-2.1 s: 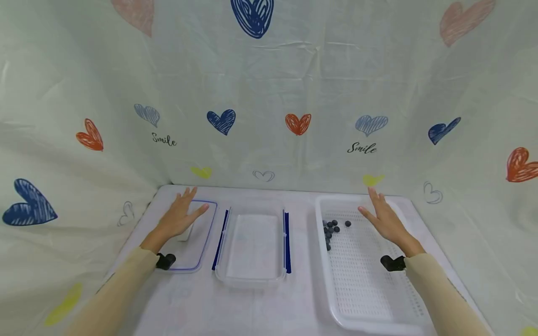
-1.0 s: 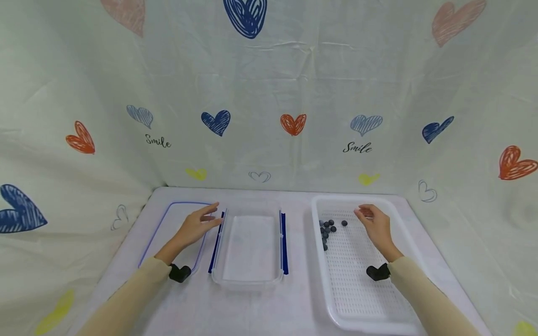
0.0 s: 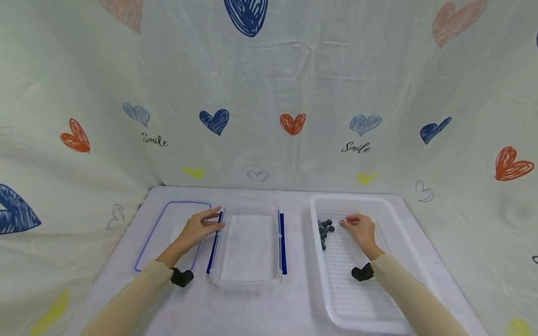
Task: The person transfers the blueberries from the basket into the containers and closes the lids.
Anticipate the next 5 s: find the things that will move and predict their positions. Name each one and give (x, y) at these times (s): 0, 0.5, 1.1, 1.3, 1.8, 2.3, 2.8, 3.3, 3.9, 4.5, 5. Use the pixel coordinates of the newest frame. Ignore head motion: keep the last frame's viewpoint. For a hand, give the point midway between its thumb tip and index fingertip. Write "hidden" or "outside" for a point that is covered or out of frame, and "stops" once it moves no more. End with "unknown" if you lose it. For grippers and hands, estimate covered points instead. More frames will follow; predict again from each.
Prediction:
dark blueberry: (342, 223) (341, 222) (340, 222) (340, 222) (344, 220) (346, 213) (346, 203) (331, 195) (314, 189) (297, 187) (279, 188)
right hand: (344, 223) (342, 224) (342, 223) (342, 223) (346, 221) (348, 214) (347, 204) (332, 194) (315, 189) (297, 187) (279, 188)

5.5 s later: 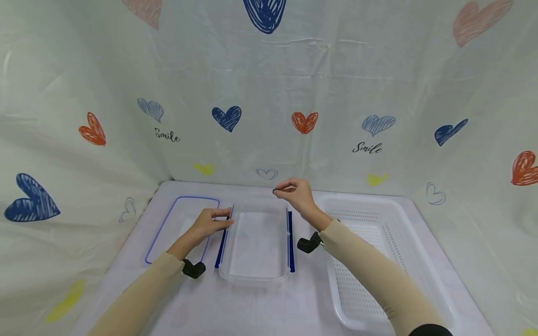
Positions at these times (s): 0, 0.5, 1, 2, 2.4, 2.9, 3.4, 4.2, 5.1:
dark blueberry: (274, 191) (264, 195) (258, 199) (240, 228) stops
right hand: (273, 192) (262, 196) (256, 200) (252, 204) (257, 197) (268, 186) (287, 179) (315, 178) (342, 198)

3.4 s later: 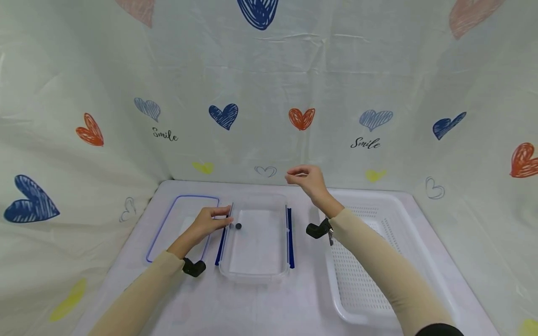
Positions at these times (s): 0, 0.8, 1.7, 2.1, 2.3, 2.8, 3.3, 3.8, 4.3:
right hand: (285, 176) (313, 174) (340, 194) (342, 206) (343, 209) (342, 218) (341, 224) stops

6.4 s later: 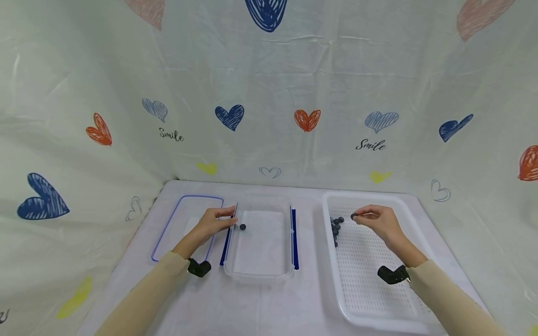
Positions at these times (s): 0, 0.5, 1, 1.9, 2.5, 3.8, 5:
dark blueberry: (353, 217) (342, 211) (324, 204) (292, 199) (281, 203) (280, 229) (280, 229)
right hand: (355, 217) (343, 211) (323, 205) (291, 200) (279, 205) (276, 210) (313, 198)

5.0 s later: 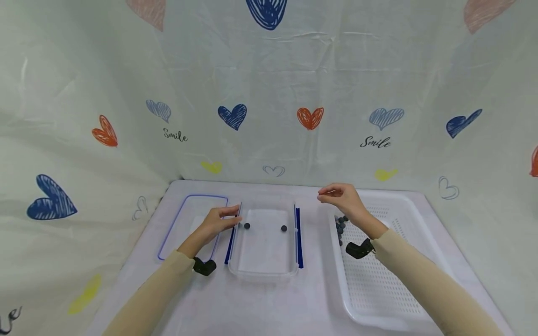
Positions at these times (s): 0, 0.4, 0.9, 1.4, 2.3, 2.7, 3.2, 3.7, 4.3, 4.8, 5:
dark blueberry: (340, 243) (340, 243) (340, 243) (340, 243) (340, 243) (340, 244) (341, 244) (342, 241) (346, 234) (352, 224) (353, 220)
right hand: (317, 197) (332, 204) (340, 221) (340, 236) (339, 246) (339, 246) (339, 247) (341, 244) (347, 238) (354, 226) (356, 224)

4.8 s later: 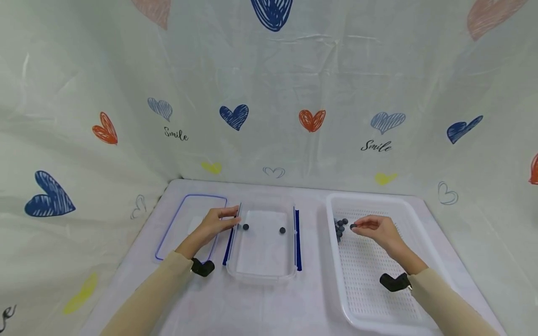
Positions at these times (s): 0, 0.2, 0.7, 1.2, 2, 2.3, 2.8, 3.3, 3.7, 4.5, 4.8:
dark blueberry: (352, 227) (353, 224) (351, 214) (339, 207) (313, 201) (303, 202) (294, 202) (287, 207) (285, 210) (270, 240) (270, 240)
right hand: (354, 229) (355, 227) (353, 218) (341, 210) (313, 203) (304, 203) (294, 204) (287, 210) (284, 213) stops

